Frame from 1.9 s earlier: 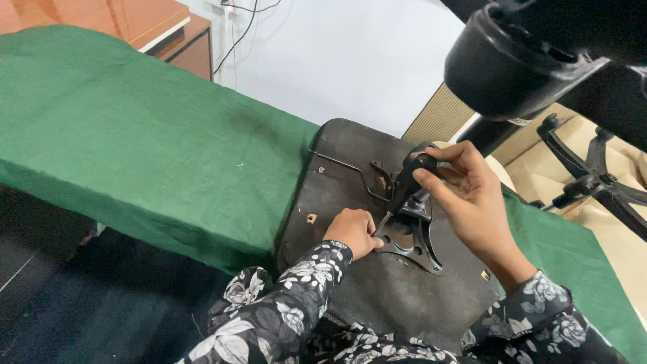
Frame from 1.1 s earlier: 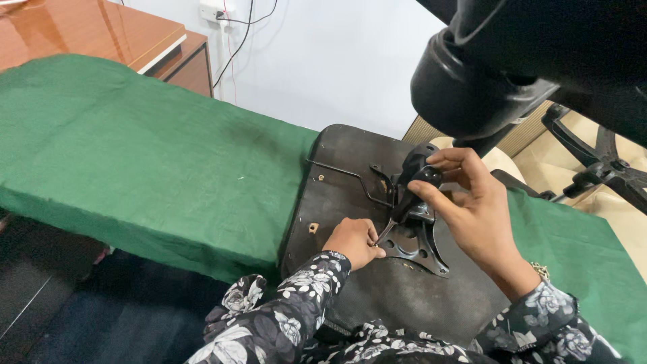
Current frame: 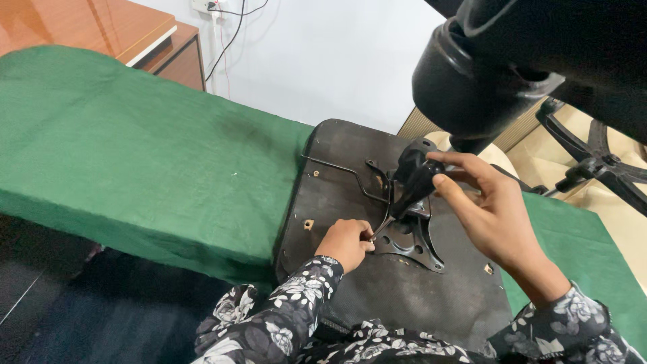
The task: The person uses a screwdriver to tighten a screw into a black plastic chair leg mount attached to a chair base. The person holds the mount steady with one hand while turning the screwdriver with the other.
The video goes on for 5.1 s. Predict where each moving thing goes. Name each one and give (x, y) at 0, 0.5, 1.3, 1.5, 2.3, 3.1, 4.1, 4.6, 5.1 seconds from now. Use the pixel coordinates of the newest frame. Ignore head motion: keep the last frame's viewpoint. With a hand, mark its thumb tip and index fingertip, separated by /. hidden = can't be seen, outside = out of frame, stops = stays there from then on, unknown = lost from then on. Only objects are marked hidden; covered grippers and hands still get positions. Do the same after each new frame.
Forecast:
right hand: (437, 181)/(431, 156) (420, 182)/(439, 163) (417, 181)/(441, 165) (422, 180)/(425, 164) (415, 192)/(419, 167) (416, 185)/(420, 160) (425, 187)/(430, 165) (407, 181)/(415, 161) (422, 175)/(430, 169)

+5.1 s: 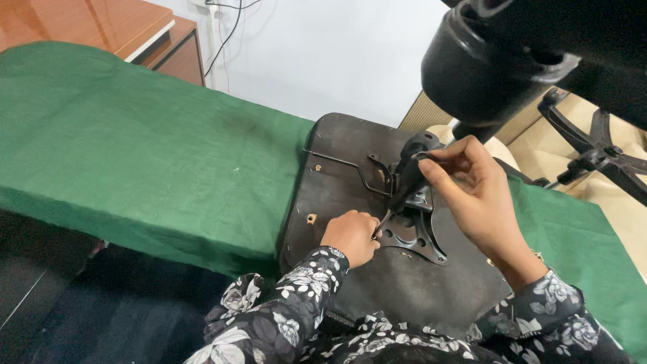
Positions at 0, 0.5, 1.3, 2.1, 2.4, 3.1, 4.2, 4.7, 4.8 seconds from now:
black-handled screwdriver: (404, 189) (411, 187) (405, 187) (413, 190) (410, 192) (403, 193) (409, 180) (421, 178) (419, 178)
right hand: (426, 166)/(433, 161) (437, 168)/(433, 147) (432, 172)/(424, 156) (441, 176)/(437, 158) (419, 177)/(430, 156) (419, 172)/(433, 162) (420, 168)/(424, 146) (436, 159)/(440, 134) (433, 159)/(437, 132)

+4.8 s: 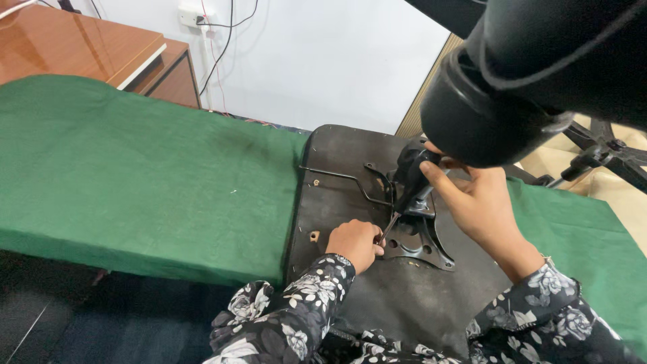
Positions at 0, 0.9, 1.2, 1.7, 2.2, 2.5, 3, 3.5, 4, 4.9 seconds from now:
right hand: (423, 170)/(426, 143) (412, 175)/(414, 152) (422, 175)/(425, 153) (422, 179)/(425, 158) (426, 187)/(424, 161) (424, 186)/(421, 160) (416, 183)/(423, 159) (425, 181)/(422, 161) (418, 186)/(421, 155) (411, 184)/(415, 167)

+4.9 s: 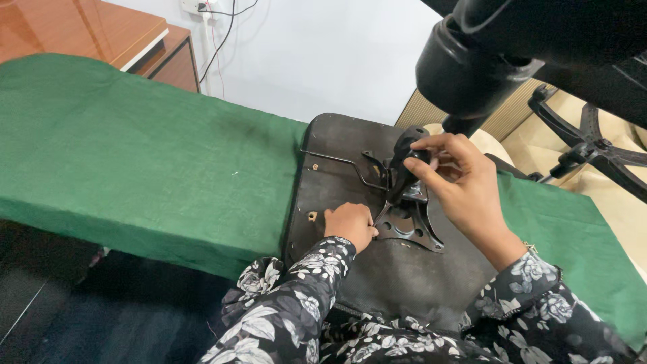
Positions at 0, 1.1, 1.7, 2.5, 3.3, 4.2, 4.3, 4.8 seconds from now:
left hand: (374, 232)/(369, 229) (426, 190)/(403, 172) (427, 184)/(407, 160) (423, 181)/(413, 147) (415, 199)/(404, 174) (416, 191)/(401, 171) (407, 187)/(398, 168) (409, 185)/(401, 169)
right hand: (409, 166)/(413, 150) (432, 169)/(429, 149) (424, 170)/(424, 148) (430, 172)/(424, 150) (429, 182)/(425, 159) (423, 182)/(428, 159) (423, 186)/(420, 151) (425, 181)/(418, 152)

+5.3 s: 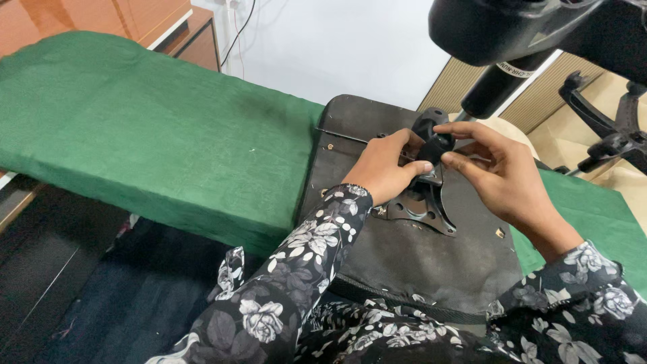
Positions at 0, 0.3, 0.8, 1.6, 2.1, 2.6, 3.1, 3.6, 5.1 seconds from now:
left hand: (429, 165)/(418, 148) (430, 165)/(419, 149) (432, 164)/(422, 149) (432, 164)/(422, 148) (431, 164)/(422, 150) (433, 169)/(426, 139) (430, 168)/(423, 142) (430, 171)/(422, 149) (442, 181)/(429, 134)
right hand: (447, 163)/(440, 132) (447, 160)/(439, 129) (449, 159)/(442, 129) (448, 159)/(442, 129) (448, 160)/(442, 130) (452, 154)/(453, 134) (452, 155)/(441, 124) (444, 159)/(439, 128) (440, 166)/(449, 144)

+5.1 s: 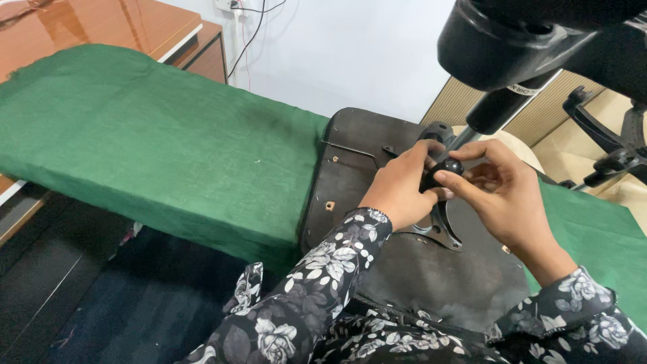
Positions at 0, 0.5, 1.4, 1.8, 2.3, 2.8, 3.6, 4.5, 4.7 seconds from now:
black-handled screwdriver: (432, 180) (430, 179) (440, 173) (444, 169) (438, 164) (432, 169) (431, 174) (432, 173) (432, 168)
left hand: (448, 194)/(434, 148) (452, 190)/(435, 144) (451, 185)/(447, 129) (445, 179)/(442, 143) (444, 175)/(441, 138) (437, 176)/(434, 131) (439, 186)/(431, 137) (436, 185)/(434, 134) (437, 181)/(433, 137)
right hand: (445, 179)/(453, 158) (445, 178)/(452, 158) (452, 175)/(455, 153) (458, 173)/(460, 149) (450, 174)/(447, 149) (451, 173)/(448, 144) (442, 180)/(451, 160) (441, 178)/(445, 153) (449, 176)/(446, 145)

